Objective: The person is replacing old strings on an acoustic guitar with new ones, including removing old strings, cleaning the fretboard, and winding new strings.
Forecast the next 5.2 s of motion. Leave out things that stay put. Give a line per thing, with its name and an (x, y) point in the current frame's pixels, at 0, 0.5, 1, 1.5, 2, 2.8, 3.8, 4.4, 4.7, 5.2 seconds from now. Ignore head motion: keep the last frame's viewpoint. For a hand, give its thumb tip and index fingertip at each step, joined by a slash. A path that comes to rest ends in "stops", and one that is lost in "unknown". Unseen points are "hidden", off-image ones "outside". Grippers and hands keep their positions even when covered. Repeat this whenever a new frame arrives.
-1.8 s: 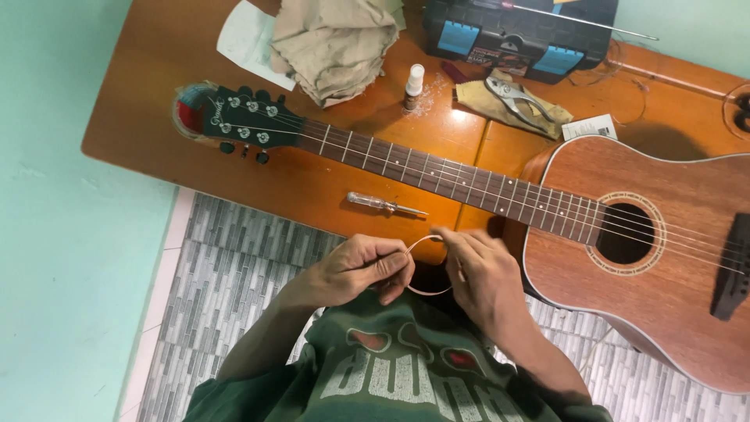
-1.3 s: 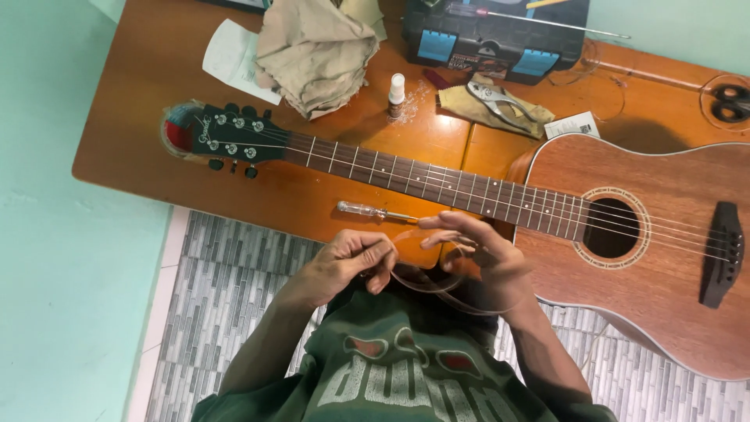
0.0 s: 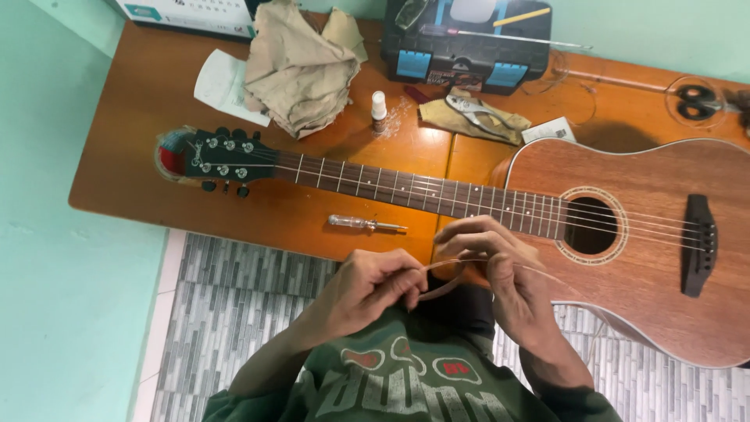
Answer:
coiled bronze guitar string: (439, 277) (452, 283) (409, 195) (458, 218) (440, 193) (467, 255) (421, 234) (463, 225) (466, 227) (462, 194)
left hand: (420, 273)/(422, 288) (426, 252)/(431, 272) (376, 179)/(378, 197) (431, 194)/(446, 206) (405, 190)/(419, 192) (451, 235)/(463, 232) (391, 200)/(407, 215) (430, 212)/(449, 216) (436, 209)/(454, 213) (413, 205)/(428, 184)
right hand: (502, 259)/(440, 257) (484, 232)/(522, 205) (527, 205)/(546, 187) (480, 252)/(497, 235) (574, 229)/(550, 229) (484, 236)/(477, 233) (510, 236)/(497, 233) (459, 250)/(465, 250) (499, 279)/(537, 251) (548, 217)/(515, 232)

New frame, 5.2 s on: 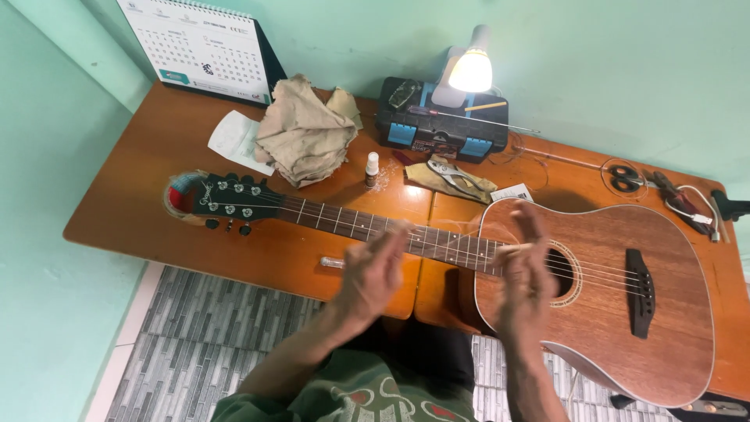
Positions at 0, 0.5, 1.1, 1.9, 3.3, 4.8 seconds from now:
coiled bronze guitar string: (443, 234) (443, 235) (428, 294) (447, 275) (454, 273) (451, 287)
left hand: (402, 244)/(414, 227) (424, 254)/(428, 229) (401, 255)/(405, 296) (430, 243)/(452, 256) (432, 256)/(452, 265) (434, 250)/(449, 260)
right hand: (511, 251)/(487, 267) (498, 259)/(484, 265) (491, 261)/(474, 264) (449, 285)/(456, 288) (479, 263)/(483, 226) (462, 268)/(476, 250)

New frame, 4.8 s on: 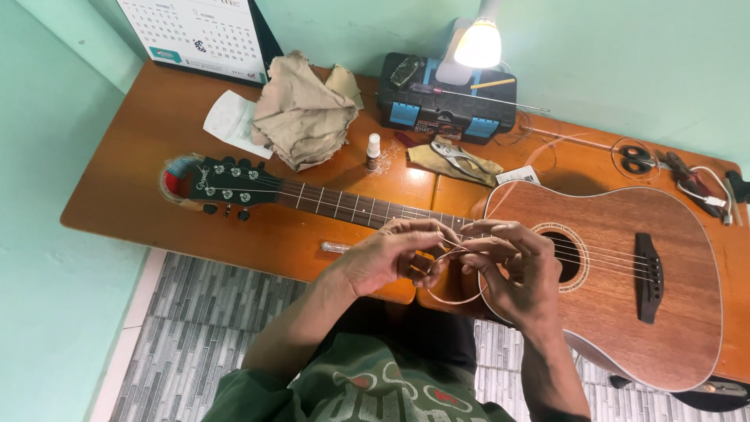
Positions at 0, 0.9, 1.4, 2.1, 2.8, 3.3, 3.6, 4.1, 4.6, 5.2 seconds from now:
coiled bronze guitar string: (455, 272) (451, 269) (458, 276) (442, 262) (428, 262) (438, 270) (443, 278) (432, 238) (425, 225) (430, 258)
left hand: (437, 234)/(453, 244) (442, 249)/(447, 220) (424, 235)/(437, 220) (434, 242)/(440, 238) (427, 244)/(433, 241) (432, 240)/(437, 235) (438, 246)/(445, 243) (419, 218)/(424, 213) (405, 210)/(412, 205) (439, 245)/(444, 245)
right hand: (466, 252)/(481, 234) (475, 253)/(504, 213) (478, 249)/(496, 217) (519, 218)/(503, 212) (506, 218)/(484, 215) (485, 229)/(480, 225) (487, 224)/(476, 221) (469, 237)/(459, 239) (463, 246)/(464, 221) (468, 248)/(449, 247)

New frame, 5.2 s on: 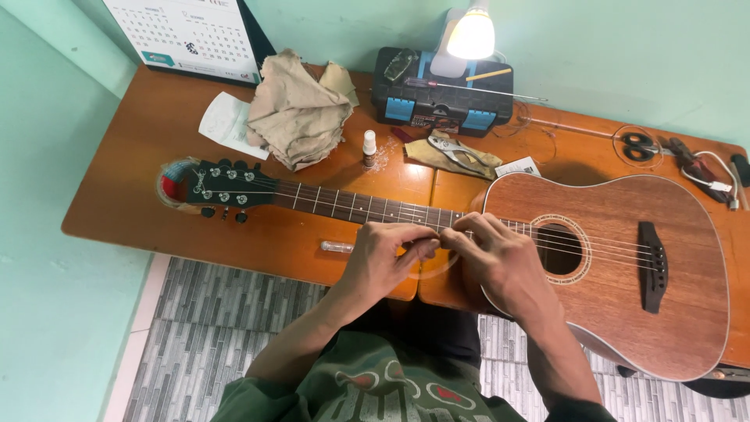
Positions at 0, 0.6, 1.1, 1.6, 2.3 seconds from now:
coiled bronze guitar string: (429, 253) (429, 245) (427, 236) (427, 267) (425, 223)
left hand: (438, 240)/(443, 240) (421, 227)/(428, 230) (416, 224)/(420, 223) (426, 247)/(429, 247) (406, 216)/(408, 207)
right hand: (468, 242)/(448, 241) (501, 221)/(469, 213) (475, 236)/(467, 211) (471, 239)/(465, 237) (458, 240)/(448, 241)

